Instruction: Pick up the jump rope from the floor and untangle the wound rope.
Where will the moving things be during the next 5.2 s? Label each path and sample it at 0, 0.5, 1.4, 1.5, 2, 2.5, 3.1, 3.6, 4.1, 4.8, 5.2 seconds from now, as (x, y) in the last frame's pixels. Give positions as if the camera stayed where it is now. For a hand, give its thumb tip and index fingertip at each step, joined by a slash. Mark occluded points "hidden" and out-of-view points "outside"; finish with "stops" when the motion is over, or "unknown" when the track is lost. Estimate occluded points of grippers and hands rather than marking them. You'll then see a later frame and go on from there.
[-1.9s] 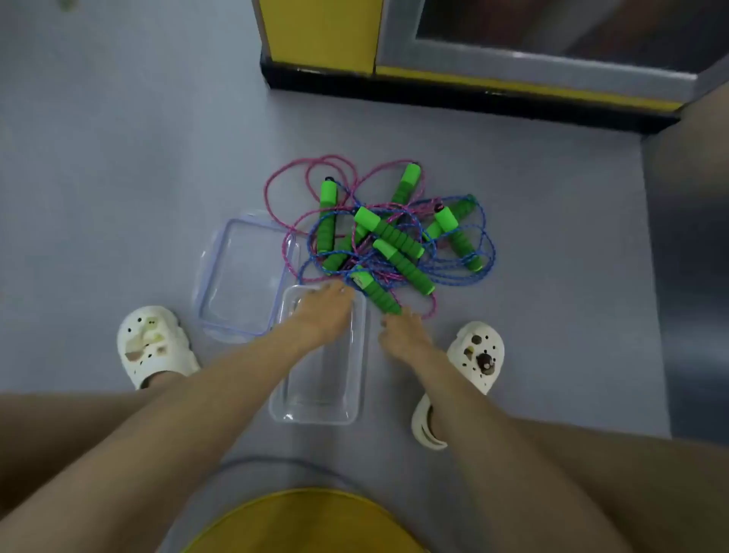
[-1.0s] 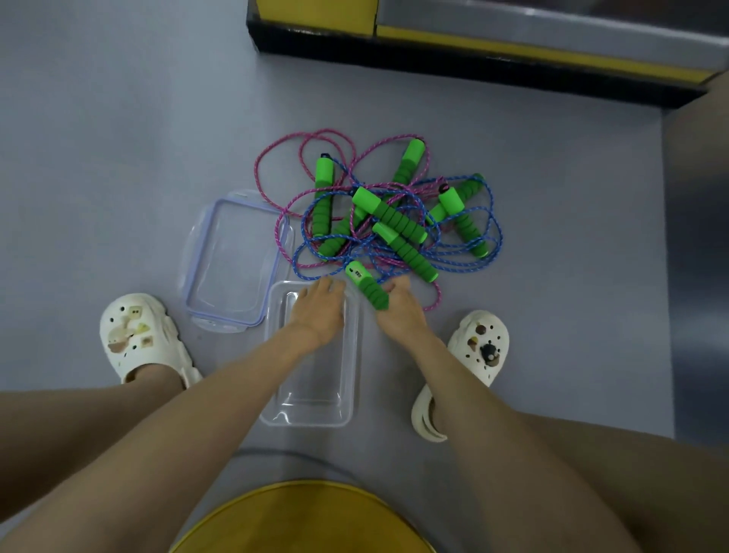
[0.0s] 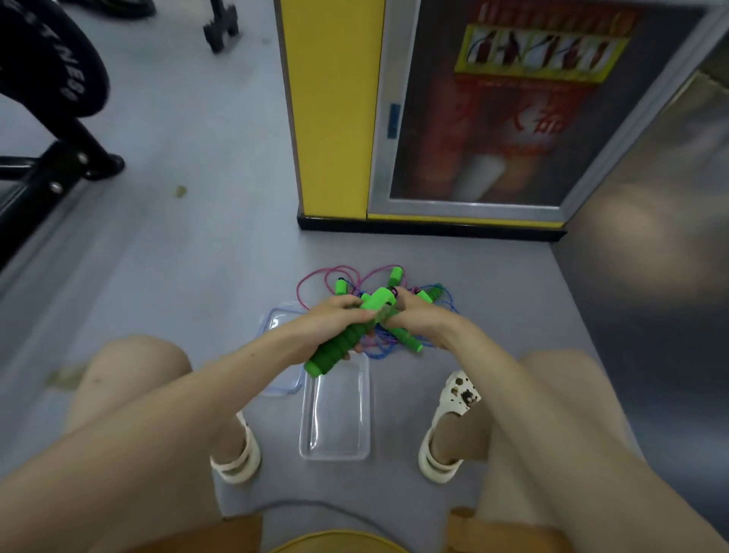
pink jump rope with green handles: (353, 331) (324, 278) (331, 263) (322, 260) (259, 245) (323, 261) (312, 263) (268, 259) (335, 262) (322, 257) (271, 248)
left hand: (376, 313)/(376, 313) (336, 267)/(329, 266) (347, 276)/(342, 264) (343, 268)/(333, 258) (275, 230)/(271, 226) (343, 271)/(340, 264) (328, 241)/(324, 242) (281, 240)/(275, 238) (358, 261)/(353, 260) (337, 232)/(332, 232) (287, 224)/(278, 224)
right hand: (383, 325)/(375, 303) (373, 313)/(383, 310) (375, 229)/(360, 243) (364, 251)/(354, 267) (365, 300)/(376, 306) (344, 248)/(339, 259) (338, 304)/(326, 286) (368, 295)/(378, 303) (356, 242)/(354, 250) (338, 297)/(343, 298) (369, 293)/(377, 299)

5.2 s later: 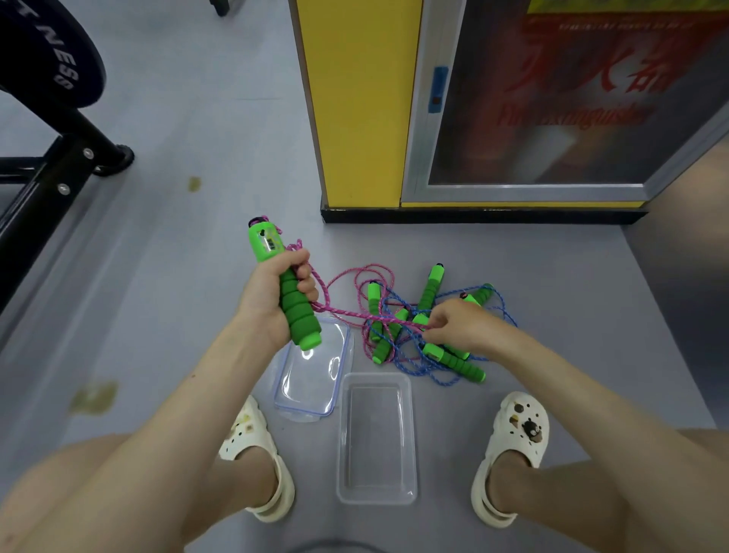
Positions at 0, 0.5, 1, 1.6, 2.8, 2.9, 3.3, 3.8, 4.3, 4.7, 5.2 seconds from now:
pink jump rope with green handles: (293, 287) (353, 289) (358, 291) (341, 296) (334, 286) (335, 287) (325, 294) (244, 265) (260, 256) (357, 282) (340, 274)
left hand: (311, 257)/(300, 261) (379, 282)/(369, 284) (382, 278)/(382, 277) (356, 268)/(349, 271) (344, 250)/(340, 255) (345, 248)/(343, 256) (340, 266)/(329, 275) (256, 237)/(243, 244) (281, 239)/(265, 246) (387, 278)/(384, 278) (362, 265)/(372, 255)
right hand: (419, 335)/(430, 342) (399, 270)/(397, 285) (392, 289)/(375, 279) (379, 310)/(365, 282) (355, 318)/(353, 305) (351, 314)/(349, 302) (373, 330)/(371, 339) (382, 326)/(394, 345) (417, 263)/(422, 289) (399, 244)/(383, 260) (428, 251)/(409, 272)

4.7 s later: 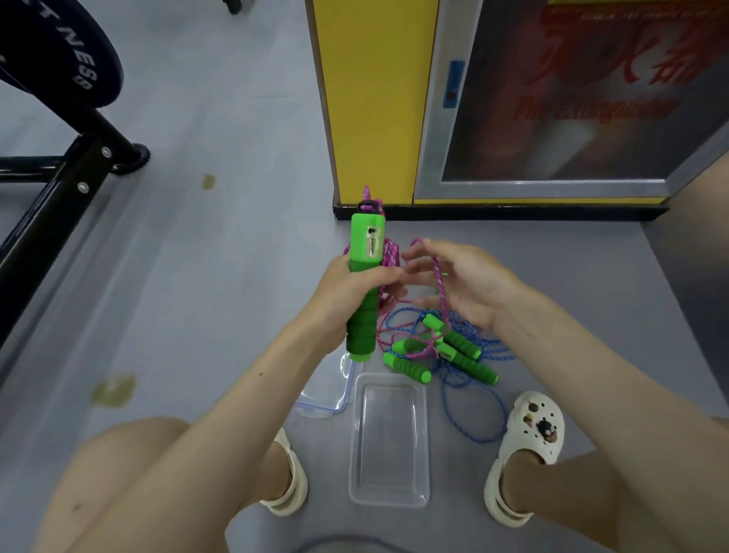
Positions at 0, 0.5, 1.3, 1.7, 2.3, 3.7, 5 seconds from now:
pink jump rope with green handles: (375, 278) (357, 271) (342, 272) (355, 282) (357, 287) (277, 263) (361, 252)
left hand: (405, 275)/(401, 274) (380, 261)/(389, 252) (353, 243)/(344, 250) (370, 257)/(359, 262) (375, 265)/(373, 268) (282, 234)/(272, 240) (383, 229)/(373, 233)
right hand: (417, 241)/(400, 256) (446, 248)/(427, 268) (386, 308)/(385, 325) (402, 336)/(393, 308) (432, 313)/(409, 261) (436, 330)/(467, 334) (414, 319)/(425, 333)

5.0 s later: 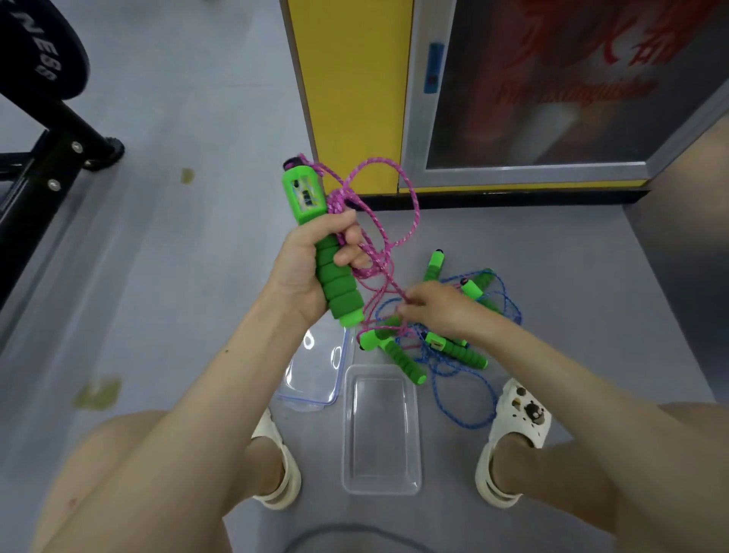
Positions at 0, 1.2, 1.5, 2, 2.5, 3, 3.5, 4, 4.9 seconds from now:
pink jump rope with green handles: (341, 243) (363, 275) (355, 260) (319, 262) (318, 277) (338, 266) (332, 271) (329, 272) (317, 265)
left hand: (361, 219)/(350, 223) (387, 262)/(383, 261) (370, 239)/(370, 232) (328, 242)/(327, 233) (330, 268)/(321, 263) (359, 252)/(357, 248) (351, 251)/(352, 243) (347, 254)/(342, 251) (334, 243)/(324, 242)
right hand: (398, 309)/(410, 323) (429, 249)/(413, 251) (408, 329)/(416, 287) (379, 319)/(385, 324) (389, 279)/(387, 294) (395, 274)/(391, 286) (366, 306)/(363, 300) (376, 300)/(393, 294) (461, 249)/(435, 265)

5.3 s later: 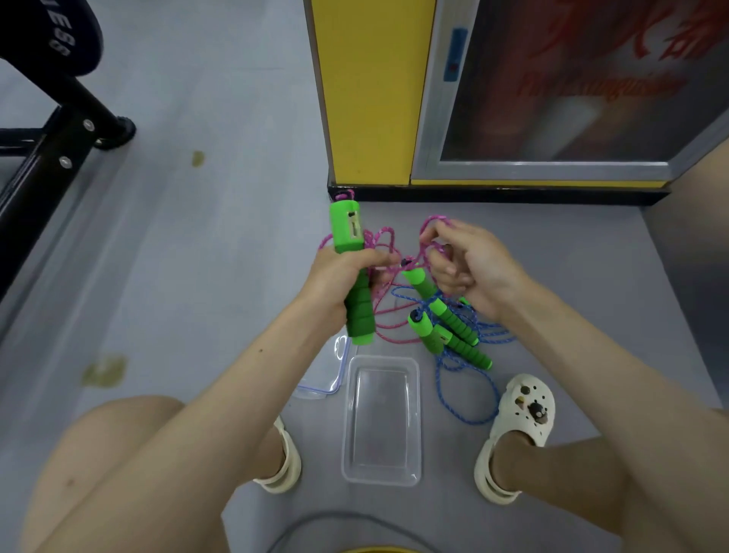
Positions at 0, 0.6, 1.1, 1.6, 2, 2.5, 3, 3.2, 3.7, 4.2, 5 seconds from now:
pink jump rope with green handles: (366, 271) (387, 271) (391, 285) (400, 310) (412, 312) (375, 308) (408, 311) (413, 307) (425, 307) (418, 298) (387, 312)
blue jump rope with green handles: (444, 342) (444, 342) (444, 342) (459, 363) (467, 371) (454, 329) (463, 328) (468, 322) (470, 335) (477, 320) (488, 256)
left hand: (394, 264)/(388, 258) (405, 248)/(402, 252) (418, 271)/(414, 266) (428, 313)/(423, 305) (437, 316)/(443, 313) (389, 302)/(386, 297) (421, 305)/(420, 302) (429, 295)/(428, 292) (451, 313)/(445, 301) (441, 294)/(438, 286) (408, 314)/(401, 302)
right hand: (435, 227)/(424, 243) (433, 254)/(427, 239) (421, 312)/(417, 314) (453, 328)/(440, 326) (463, 325)/(456, 322) (458, 280)/(453, 284) (471, 250)/(466, 271) (470, 256)/(466, 275) (472, 245)/(463, 260) (476, 240)/(471, 259) (566, 210)/(547, 214)

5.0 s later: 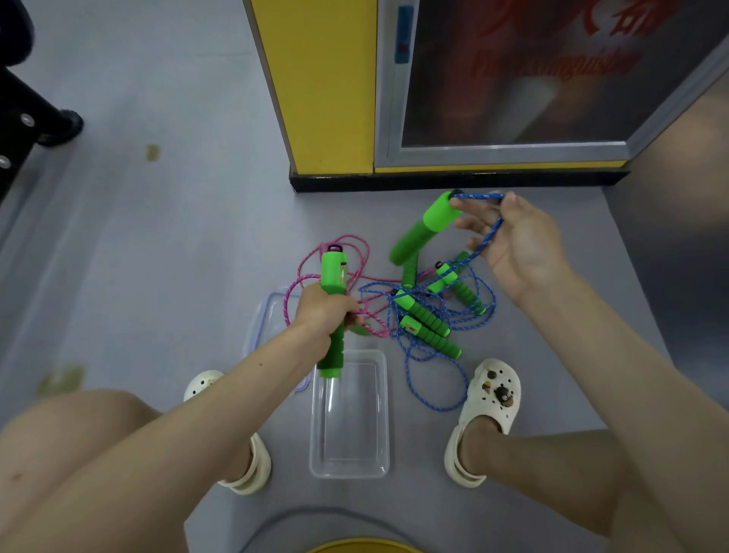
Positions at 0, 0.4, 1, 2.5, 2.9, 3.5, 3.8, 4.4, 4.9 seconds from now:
pink jump rope with green handles: (336, 308) (346, 293) (313, 272) (269, 250) (192, 272) (330, 278) (307, 256) (206, 270) (298, 269)
blue jump rope with green handles: (439, 245) (394, 333) stops
left hand: (358, 309)/(351, 297) (372, 287)/(368, 279) (335, 255)/(330, 251) (284, 226)/(291, 219) (221, 260)/(215, 252) (358, 284)/(361, 261) (328, 236)/(325, 234) (226, 241)/(212, 241) (324, 258)/(316, 260)
right hand: (506, 196)/(486, 200) (429, 259)/(425, 236) (445, 260)/(431, 267) (355, 308)/(354, 313) (401, 268)/(408, 289) (358, 248)/(342, 255) (331, 305)/(327, 271) (402, 274)/(410, 280) (377, 237)/(379, 273)

